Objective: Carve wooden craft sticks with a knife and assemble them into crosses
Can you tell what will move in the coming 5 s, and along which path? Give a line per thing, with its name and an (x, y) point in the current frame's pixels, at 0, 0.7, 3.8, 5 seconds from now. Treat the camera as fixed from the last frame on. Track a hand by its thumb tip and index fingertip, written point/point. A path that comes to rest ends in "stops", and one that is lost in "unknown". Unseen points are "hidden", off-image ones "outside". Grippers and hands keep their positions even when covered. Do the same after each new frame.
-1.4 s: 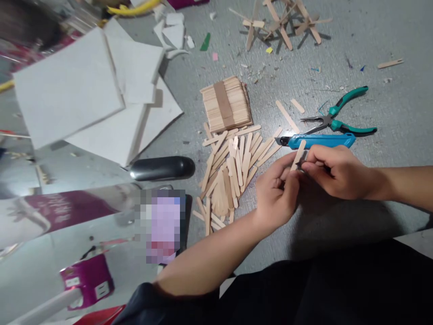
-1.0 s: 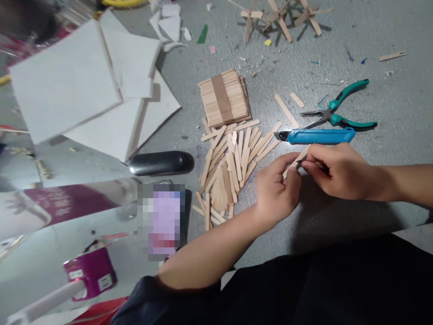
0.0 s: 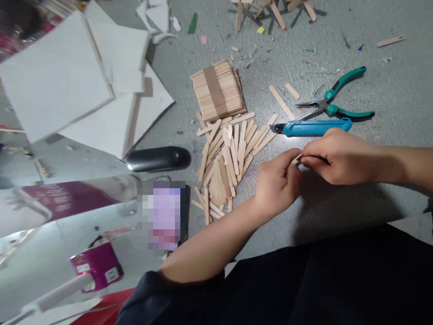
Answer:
wooden craft stick: (298, 158) (298, 150) (302, 172) (294, 148)
pink folding knife: hidden (332, 175) (323, 166) (307, 153)
left hand: (293, 164)/(307, 162) (291, 160)/(299, 151) (307, 168)/(297, 142) (295, 161)/(303, 168)
right hand: (304, 162)/(322, 169) (297, 157)/(319, 166) (301, 144)/(311, 144) (300, 156)/(301, 159)

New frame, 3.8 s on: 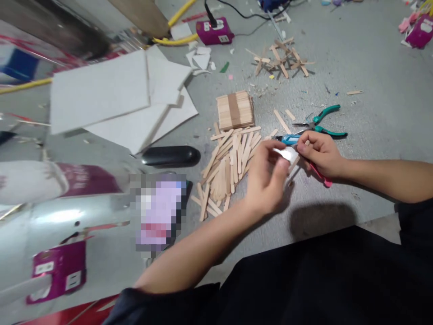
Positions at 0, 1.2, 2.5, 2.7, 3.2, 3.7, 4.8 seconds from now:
wooden craft stick: (292, 170) (287, 154) (290, 151) stops
pink folding knife: (309, 165) (297, 158) (310, 170) (309, 170) (311, 171) (317, 172) (312, 173)
left hand: (296, 164)/(289, 148) (287, 161)/(293, 172) (287, 159)/(290, 176) (288, 159)/(289, 176) (288, 161)/(288, 179) (289, 161)/(287, 179) (290, 160)/(289, 176)
right hand: (292, 145)/(300, 151) (291, 160)/(292, 162) (287, 160)/(297, 160) (287, 159)/(296, 160) (291, 162)/(299, 163) (287, 162)/(294, 164) (289, 162)/(298, 164)

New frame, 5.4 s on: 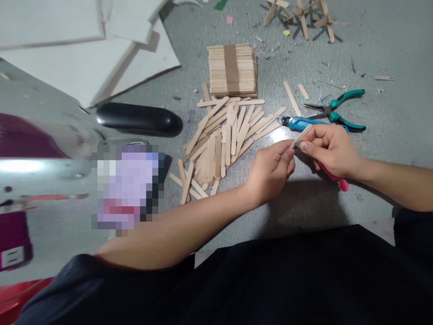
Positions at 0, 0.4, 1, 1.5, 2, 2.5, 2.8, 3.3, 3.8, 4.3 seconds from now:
wooden craft stick: (300, 138) (295, 130) (299, 134) (301, 133) (292, 139) (292, 141) (292, 145) (293, 151) (295, 139) (294, 138)
pink folding knife: (322, 167) (322, 163) (317, 164) (319, 164) (319, 163) (322, 167) (324, 169) (327, 172) (321, 166) (311, 157)
left hand: (296, 147)/(290, 168) (298, 139)/(300, 150) (296, 144)/(306, 150) (297, 149)/(305, 153) (308, 158)/(302, 139) (307, 154)/(295, 139) (301, 158)/(297, 143) (299, 162)/(300, 148) (304, 162)/(302, 135) (295, 152)/(295, 131)
right hand: (288, 147)/(306, 150) (291, 147)/(308, 149) (291, 146)/(306, 148) (298, 145)/(306, 148) (298, 150)/(302, 152) (300, 152)/(303, 156) (300, 157)/(306, 160) (293, 161)/(304, 162) (289, 149)/(305, 151) (299, 142)/(299, 139)

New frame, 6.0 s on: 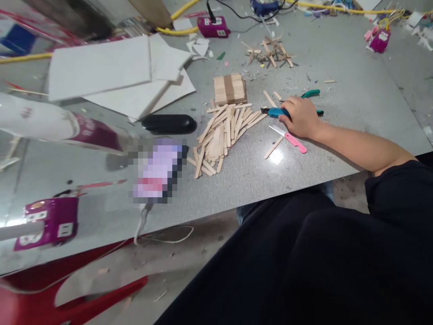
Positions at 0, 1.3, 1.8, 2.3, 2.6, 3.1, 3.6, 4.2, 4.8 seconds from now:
wooden craft stick: (274, 148) (274, 148) (276, 161) (279, 166) (280, 166) (283, 169) (285, 168) (286, 167) (282, 172)
blue utility knife: (284, 113) (284, 110) (279, 111) (284, 136) (297, 150) (297, 155) (297, 160) stops
right hand: (280, 116)/(281, 112) (277, 114)/(278, 110) (274, 114)/(272, 108) (280, 137)/(285, 143) (294, 155)/(292, 159) unknown

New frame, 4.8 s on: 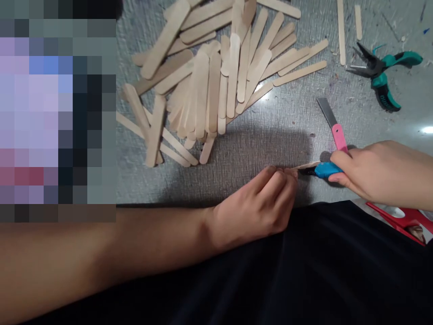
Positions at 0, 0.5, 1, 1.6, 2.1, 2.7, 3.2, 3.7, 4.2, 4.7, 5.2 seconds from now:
wooden craft stick: (299, 168) (300, 168) (301, 168) (301, 168) (301, 170) (301, 167) (295, 149) (299, 97) (289, 128) (288, 123) (285, 121)
blue utility knife: (334, 170) (334, 170) (338, 171) (335, 172) (333, 174) (333, 170) (333, 163) (344, 153) (347, 168) (342, 170) (340, 174)
left hand: (291, 188)/(295, 176) (289, 187)/(296, 175) (292, 189)/(297, 175) (290, 189)/(296, 175) (291, 183)/(292, 180) (288, 185)/(292, 180) (286, 164)/(275, 171) (305, 118)/(297, 121) (302, 149)/(278, 148) (302, 144)/(278, 145) (302, 143)/(274, 144)
right hand: (325, 177)/(338, 171) (328, 176)/(340, 172) (329, 180)/(341, 172) (325, 180)/(335, 172) (327, 178)/(344, 174) (331, 177)/(346, 169) (330, 170)/(333, 151) (321, 160)/(327, 151) (322, 175)/(320, 172) (311, 168)/(314, 168) (309, 168)/(321, 171)

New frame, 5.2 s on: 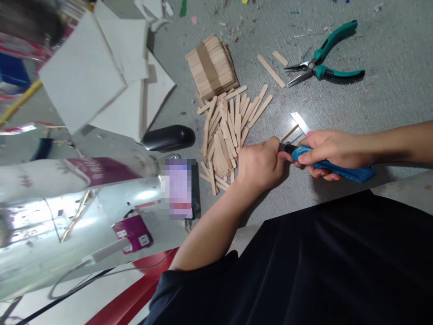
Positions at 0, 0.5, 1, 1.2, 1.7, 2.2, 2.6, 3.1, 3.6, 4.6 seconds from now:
wooden craft stick: (287, 136) (287, 137) (287, 133) (288, 140) (295, 159) (290, 153) (295, 145) (303, 144) (293, 143) (301, 153)
blue utility knife: (325, 162) (325, 161) (324, 159) (315, 154) (327, 157) (325, 153) (324, 135) (326, 117) (322, 130) (323, 137)
left hand: (291, 148)/(276, 159) (291, 147)/(276, 158) (284, 141)/(278, 158) (277, 148)/(276, 166) (280, 159)/(276, 176) (267, 151)/(263, 173) (275, 157)/(279, 144) (301, 159)/(305, 154) (308, 160)/(288, 150) (296, 155)/(297, 165)
right hand: (288, 168)/(301, 166) (290, 167)/(302, 163) (294, 162)/(303, 161) (302, 168)/(306, 166) (313, 166)/(309, 158) (319, 157)/(321, 152) (299, 146)/(311, 144) (293, 142)/(312, 128) (291, 148)/(300, 138) (299, 159)/(327, 156)

